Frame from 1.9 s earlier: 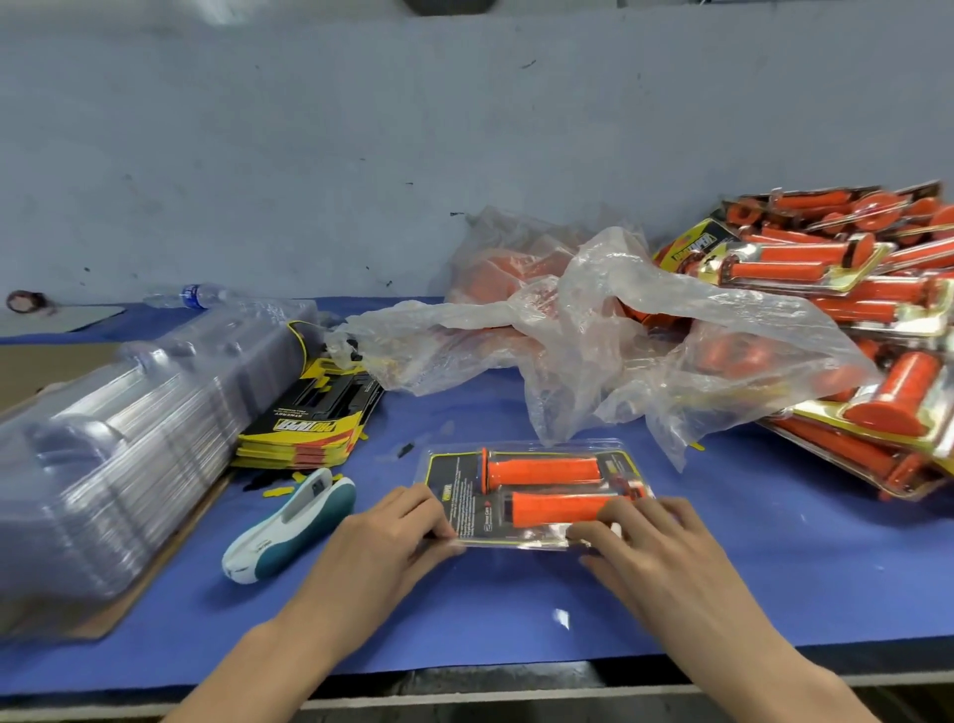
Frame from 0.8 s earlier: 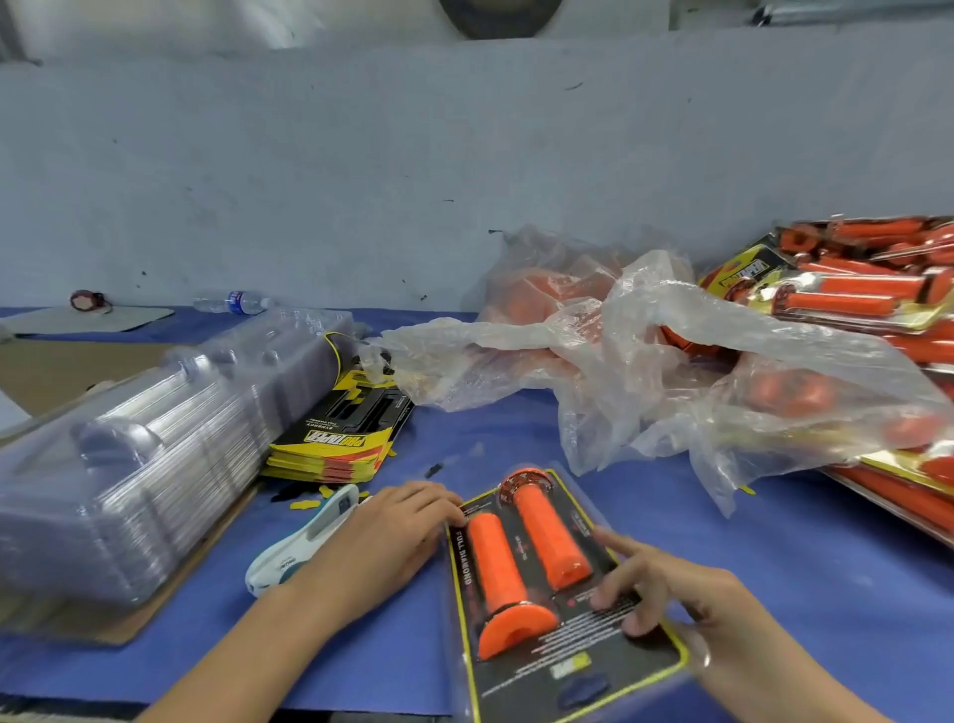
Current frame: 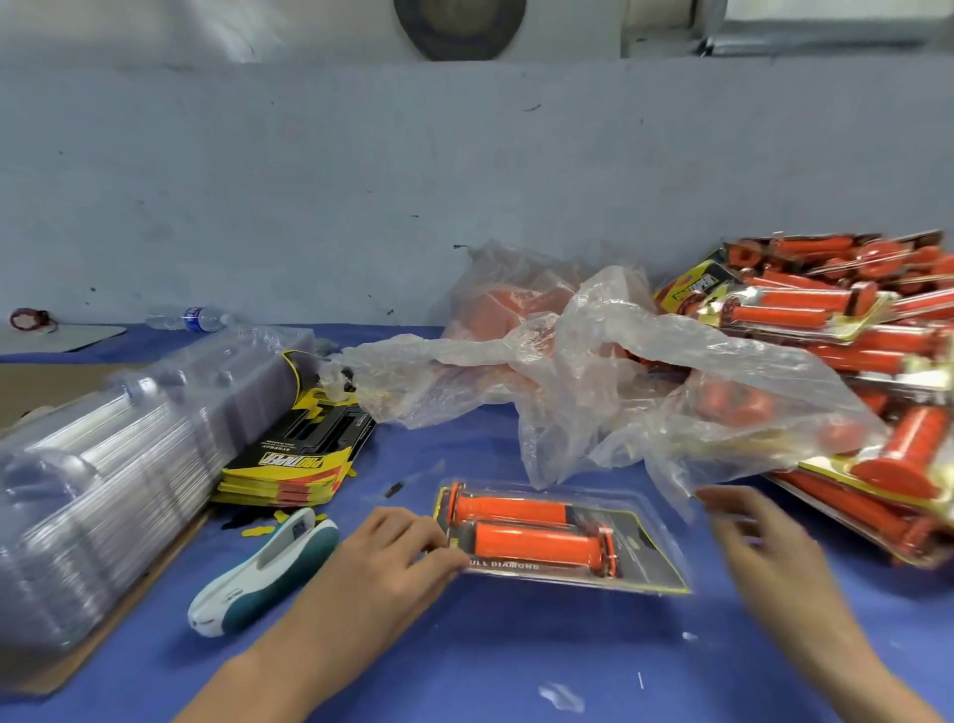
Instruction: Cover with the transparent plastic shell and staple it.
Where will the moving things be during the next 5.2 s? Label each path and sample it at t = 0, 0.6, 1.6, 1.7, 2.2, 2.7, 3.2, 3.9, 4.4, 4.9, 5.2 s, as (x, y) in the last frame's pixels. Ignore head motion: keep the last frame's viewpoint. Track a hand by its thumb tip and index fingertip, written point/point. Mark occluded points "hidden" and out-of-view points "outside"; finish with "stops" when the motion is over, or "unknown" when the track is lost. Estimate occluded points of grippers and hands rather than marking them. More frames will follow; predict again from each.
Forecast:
blister pack of orange handle grips: (555, 540) (559, 547) (561, 554) (557, 551) (557, 548) (562, 548) (571, 561) (565, 541) (614, 547) (607, 548) (606, 553)
teal and white stapler: (264, 574) (264, 574) (264, 574) (264, 574) (264, 574) (264, 574) (373, 621) (536, 693) (451, 653) (494, 684) (504, 640)
left hand: (451, 564)/(457, 558) (460, 581)/(468, 580) (487, 613)/(487, 620) (494, 619)/(494, 623) (532, 634)/(494, 627) (467, 596)/(434, 531) (427, 569)/(423, 521) (573, 605)/(576, 648) (490, 561)/(495, 597) (540, 575)/(550, 666) (540, 545)/(557, 611)
right hand: (704, 511)/(687, 496) (554, 609)/(535, 605) (518, 608)/(531, 630) (519, 613)/(535, 629) (543, 620)/(569, 630) (540, 629)/(544, 640) (677, 665)/(621, 647) (616, 640)/(596, 632) (588, 619)/(573, 585) (562, 595)/(552, 586) (544, 595)/(548, 601)

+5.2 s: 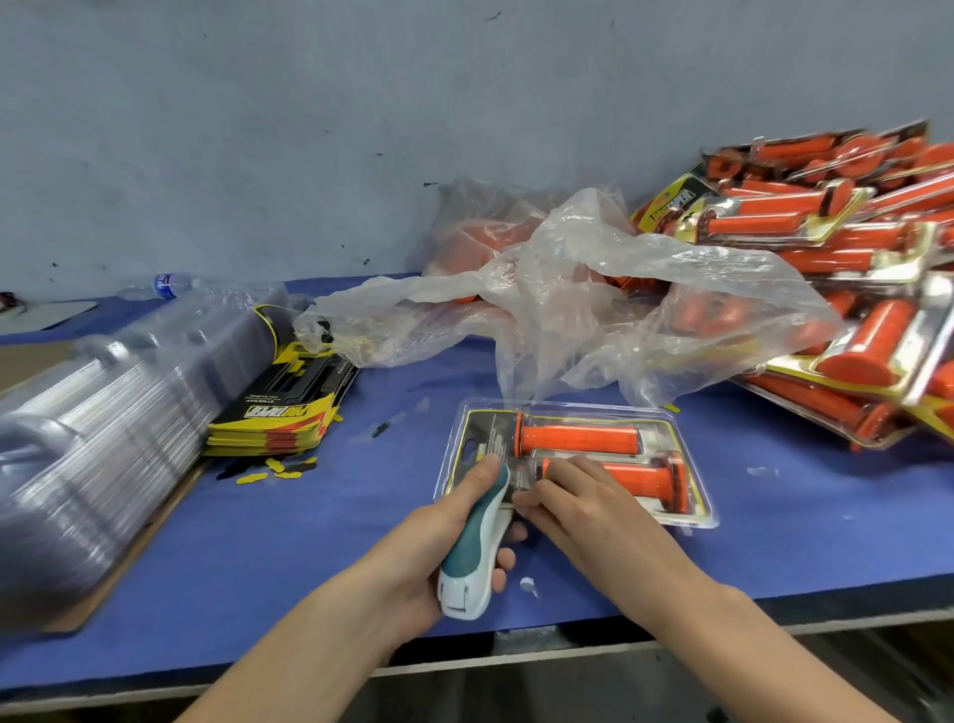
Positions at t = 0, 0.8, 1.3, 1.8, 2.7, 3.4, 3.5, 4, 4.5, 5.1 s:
blister pack of orange handle grips: (578, 462) (586, 467) (521, 502) (531, 485) (576, 432) (579, 446) (580, 447) (569, 450) (568, 451) (513, 446)
teal and white stapler: (477, 540) (475, 547) (331, 462) (390, 461) (414, 513) (430, 521) (427, 522) (324, 510) (420, 558) (367, 508)
left hand: (511, 458)/(533, 517) (515, 471)/(531, 525) (362, 468)/(314, 475) (426, 403)/(434, 449) (456, 453)/(470, 494) (473, 462)/(486, 513) (465, 464)/(479, 515) (366, 442)/(387, 483) (480, 516)/(488, 484) (407, 447)/(412, 495)
right hand: (522, 505)/(526, 510) (539, 519)/(504, 465) (633, 528)/(569, 525) (446, 629)/(444, 537) (552, 480)/(546, 479) (544, 494)/(569, 497) (543, 493)/(574, 495) (536, 495)/(560, 500) (535, 494)/(544, 496) (570, 491)/(574, 489)

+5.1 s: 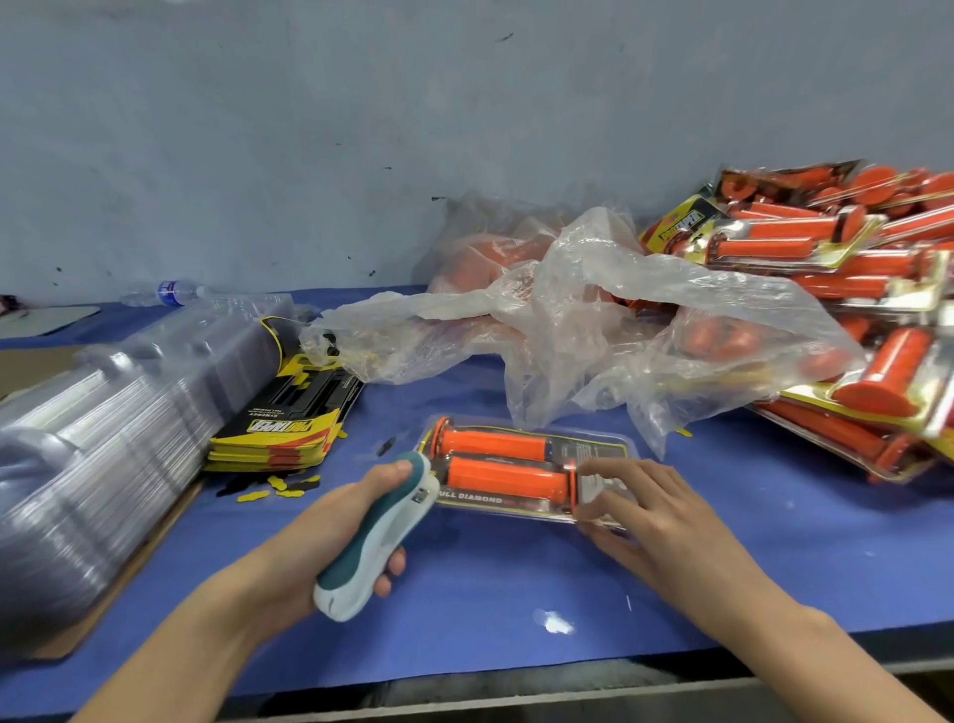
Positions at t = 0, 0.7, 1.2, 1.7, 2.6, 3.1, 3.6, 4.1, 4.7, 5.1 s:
blister pack of orange handle grips: (525, 471) (509, 475) (503, 474) (503, 474) (522, 472) (526, 476) (531, 482) (539, 488) (548, 486) (549, 488)
teal and white stapler: (377, 537) (351, 547) (454, 619) (494, 610) (386, 550) (397, 553) (410, 563) (408, 571) (135, 465) outside
left hand: (418, 472)/(420, 519) (400, 487)/(395, 537) (511, 540)/(496, 636) (552, 528)/(543, 628) (425, 473)/(442, 518) (435, 483)/(447, 518) (444, 482)/(461, 525) (444, 490)/(454, 536) (196, 349)/(212, 408) outside
right hand: (584, 520)/(588, 517) (585, 537)/(581, 537) (580, 541)/(579, 540) (585, 540)/(599, 547) (613, 533)/(623, 539) (538, 546)/(518, 504) (502, 527)/(501, 525) (508, 530)/(505, 528) (521, 531)/(519, 519) (466, 549)/(442, 525)

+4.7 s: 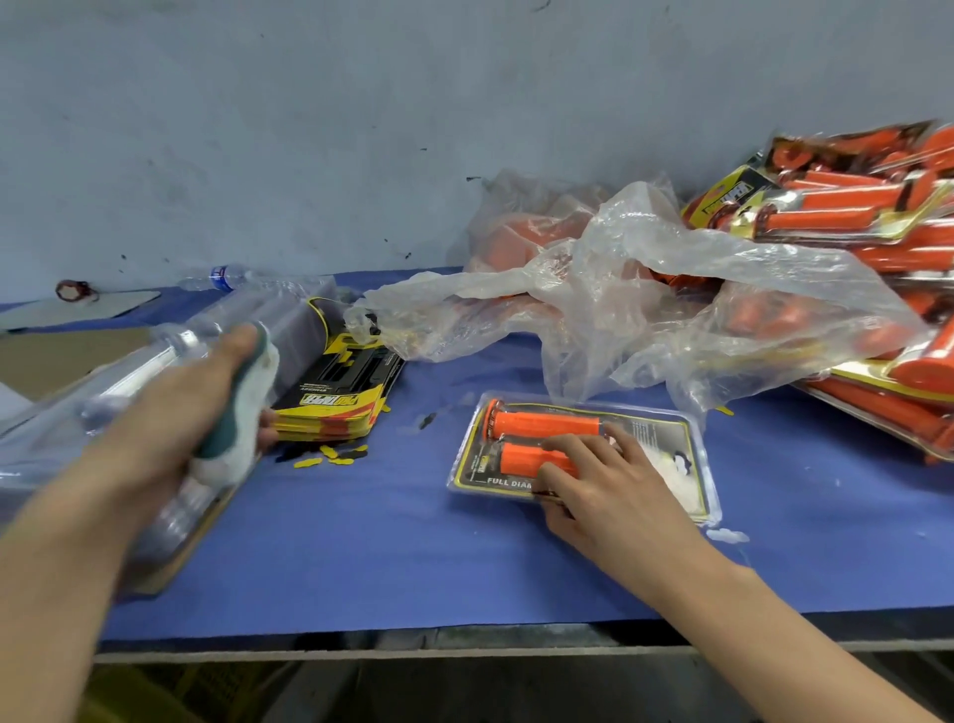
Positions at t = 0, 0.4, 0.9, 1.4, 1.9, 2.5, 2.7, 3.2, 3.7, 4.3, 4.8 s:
blister pack of orange handle grips: (584, 458) (583, 461) (583, 458) (574, 479) (527, 494) (537, 472) (542, 476) (592, 434) (597, 412) (828, 304) outside
teal and white stapler: (238, 410) (20, 419) outside outside hidden hidden hidden hidden hidden hidden hidden
left hand: (258, 324)/(271, 379) (65, 332)/(79, 367) (191, 286)/(182, 289) (466, 428)/(465, 468) (510, 566)/(524, 609) (520, 497)/(534, 515) (442, 460)/(450, 472) (472, 389)/(494, 425) (442, 359)/(499, 359) (619, 264)/(664, 270) outside/(856, 15)
right hand: (558, 500)/(556, 489) (504, 516)/(482, 493) (505, 511)/(477, 489) (522, 537)/(509, 546) (531, 603)/(506, 529) (586, 592)/(553, 547) (583, 561)/(578, 557) (706, 358)/(683, 391) (746, 378)/(674, 429) outside outside

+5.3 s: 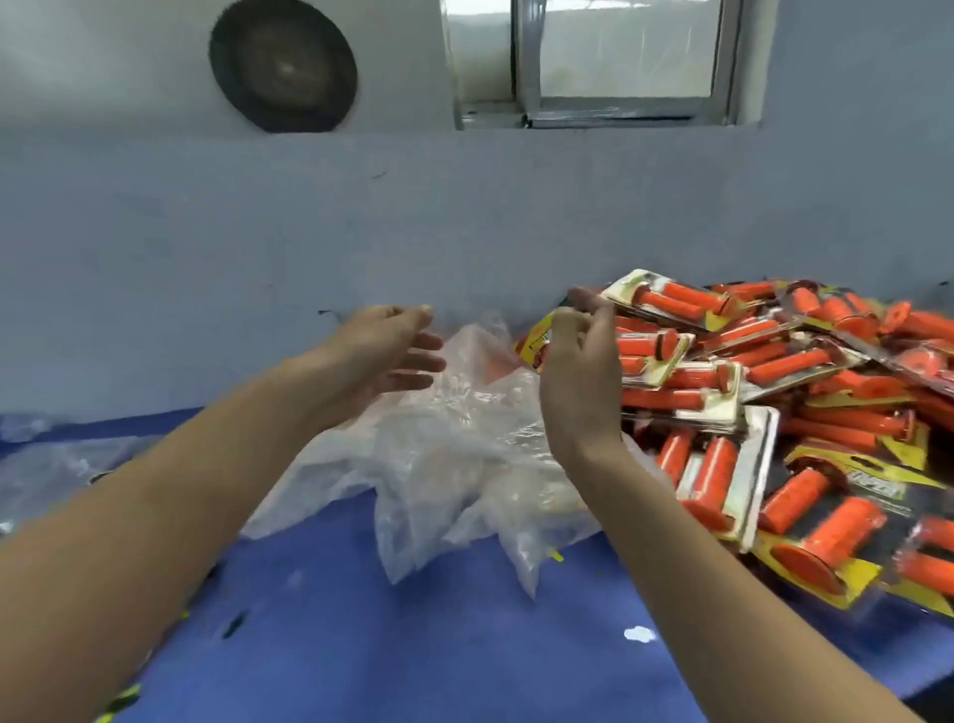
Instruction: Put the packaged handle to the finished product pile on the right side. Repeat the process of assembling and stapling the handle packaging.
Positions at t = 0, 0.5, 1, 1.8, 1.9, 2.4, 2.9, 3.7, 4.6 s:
clear plastic clamshell: hidden outside outside outside outside (239, 490) (441, 685) (451, 709) (451, 709)
black insert card with yellow border: hidden hidden hidden hidden hidden hidden hidden (76, 614) (87, 593)
left hand: (429, 313)/(435, 329) outside outside outside outside outside (131, 682)/(145, 689) (88, 666)/(112, 615) (103, 629)/(75, 638)
right hand: (570, 307)/(567, 283) outside outside outside outside (169, 296)/(301, 359) (405, 560)/(452, 590) (324, 597)/(353, 624) (143, 665)/(144, 585)

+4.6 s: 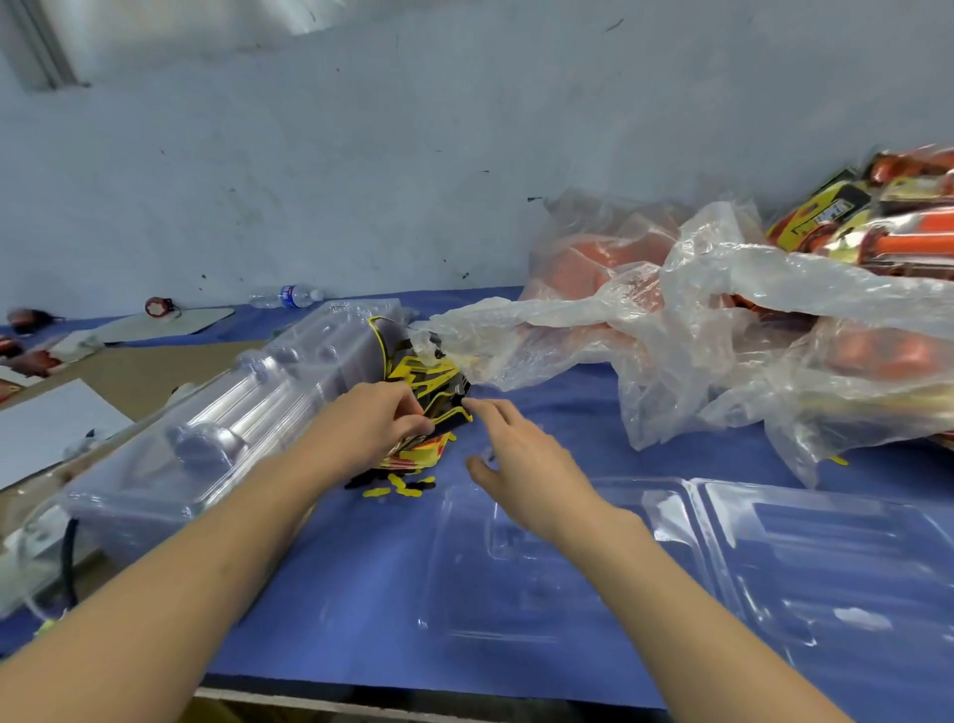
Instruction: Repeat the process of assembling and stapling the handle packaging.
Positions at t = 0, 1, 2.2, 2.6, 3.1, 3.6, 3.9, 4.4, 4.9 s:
black insert card with yellow border: (417, 395) (332, 164) (556, 549) (559, 558) (557, 554) (553, 555) (551, 552) (561, 554) (567, 552)
left hand: (432, 423)/(418, 423) (303, 112)/(292, 122) (452, 485)/(448, 500) (453, 494)/(446, 477) (507, 523)/(506, 491) (420, 459)/(418, 453) (436, 470)/(441, 457) (488, 539)/(495, 493) (516, 508)/(520, 484)
right hand: (470, 452)/(463, 394) (425, 457)/(421, 445) (690, 484)/(669, 455) (668, 501)/(645, 484) (665, 506)/(643, 493) (668, 513)/(645, 493) (670, 515)/(646, 494) (697, 521)/(659, 477) (685, 521)/(654, 504)

